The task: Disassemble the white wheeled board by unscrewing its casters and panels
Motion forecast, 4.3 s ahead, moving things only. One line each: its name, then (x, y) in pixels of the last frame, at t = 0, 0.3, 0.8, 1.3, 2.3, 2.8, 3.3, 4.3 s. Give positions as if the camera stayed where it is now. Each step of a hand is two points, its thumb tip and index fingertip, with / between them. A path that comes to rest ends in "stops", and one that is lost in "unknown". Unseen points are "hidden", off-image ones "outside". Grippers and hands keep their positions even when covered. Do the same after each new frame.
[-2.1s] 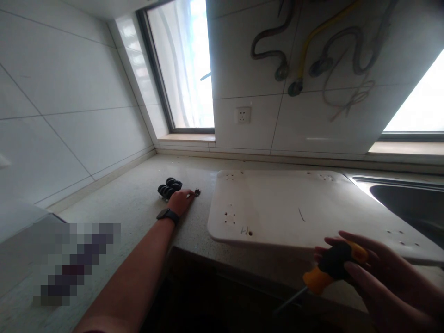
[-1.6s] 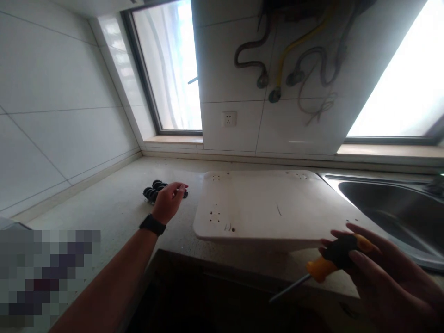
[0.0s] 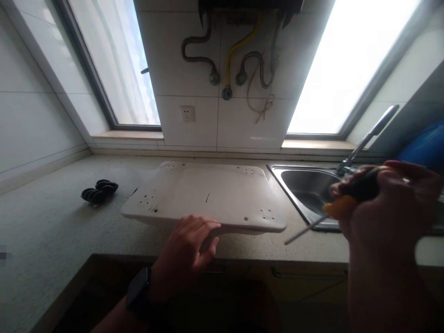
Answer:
yellow and black screwdriver: (343, 203) (278, 181) (268, 183) (259, 181) (263, 177) (254, 177) (256, 177) (261, 181)
left hand: (214, 238)/(223, 227) (235, 208)/(240, 212) (255, 208)/(260, 207) (251, 211)/(257, 213) (265, 208)/(252, 207) (256, 211)/(258, 208) (262, 211)/(249, 207) (266, 220)/(248, 213)
right hand: (368, 174)/(385, 167) (294, 149)/(306, 147) (280, 153)/(290, 151) (253, 161)/(265, 149) (255, 161)/(268, 143) (258, 163)/(253, 137) (245, 167)/(254, 153) (245, 163)/(261, 148)

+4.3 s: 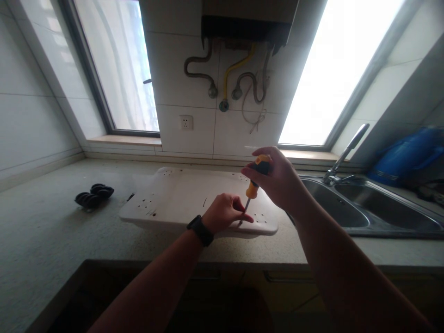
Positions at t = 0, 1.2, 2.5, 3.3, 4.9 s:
yellow and black screwdriver: (254, 186) (250, 182) (251, 181) (248, 182) (294, 195)
left hand: (258, 222)/(243, 216) (258, 218)/(245, 214) (259, 211)/(245, 207) (253, 204)/(254, 203) (244, 222)/(247, 223)
right hand: (241, 170)/(253, 157) (241, 172)/(245, 154) (242, 167)/(251, 151) (248, 169)/(247, 153) (300, 173)/(309, 159)

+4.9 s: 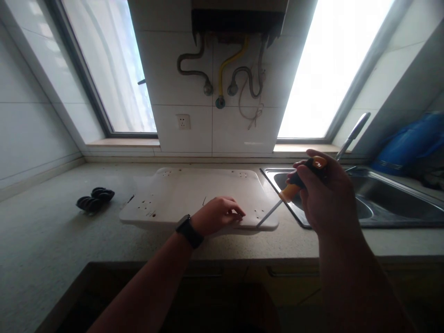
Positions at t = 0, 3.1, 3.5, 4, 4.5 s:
yellow and black screwdriver: (293, 189) hidden (254, 321) outside (264, 299)
white board with holes: (201, 197) (186, 215) (181, 222) (181, 221) (176, 220)
left hand: (244, 219)/(247, 219) (142, 229)/(147, 238) (153, 218)/(158, 238) (152, 205)/(154, 223) (147, 237)/(135, 259)

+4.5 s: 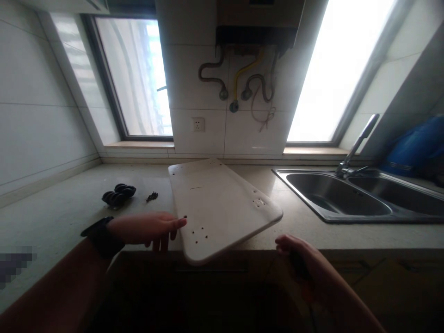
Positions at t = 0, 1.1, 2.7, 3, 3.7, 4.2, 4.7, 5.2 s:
yellow and black screwdriver: (304, 282) (290, 279) hidden (301, 236) (268, 197) (196, 172) (193, 174) (192, 173)
white board with holes: (216, 203) (214, 209) (213, 192) (219, 194) (210, 196) stops
right hand: (280, 234)/(278, 242) (268, 243)/(268, 251) unknown

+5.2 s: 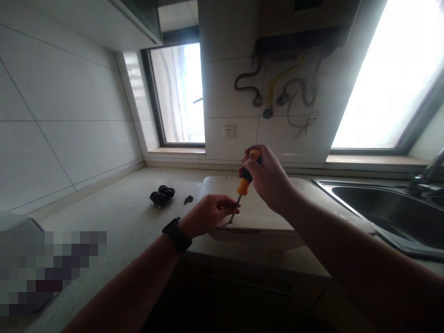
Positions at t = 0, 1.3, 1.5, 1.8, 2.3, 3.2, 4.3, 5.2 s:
yellow and black screwdriver: (244, 183) (235, 180) (232, 179) (234, 180) (232, 179) (231, 180) (233, 177) (268, 164)
left hand: (239, 212)/(242, 209) (239, 211)/(243, 208) (235, 211)/(238, 209) (237, 209)/(233, 211) (237, 213)/(239, 208) (242, 212)/(226, 210) (241, 209)/(231, 210) (231, 220)/(238, 214)
right hand: (241, 158)/(246, 153) (232, 162)/(228, 142) (235, 162)/(227, 146) (222, 165)/(230, 153) (225, 169)/(227, 154) (223, 168)/(226, 149) (225, 163)/(224, 146) (270, 144)/(275, 131)

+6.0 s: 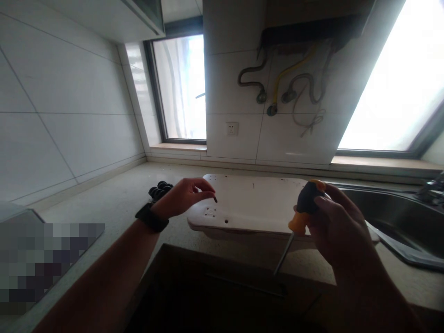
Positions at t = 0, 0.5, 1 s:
yellow and black screwdriver: (300, 219) (299, 233) hidden
small dark screw: (215, 199) (181, 197) (183, 195)
left hand: (214, 195)/(214, 195) (181, 198)/(181, 198) (182, 197)/(182, 197)
right hand: (310, 194)/(312, 184) (309, 209)/(307, 199) unknown

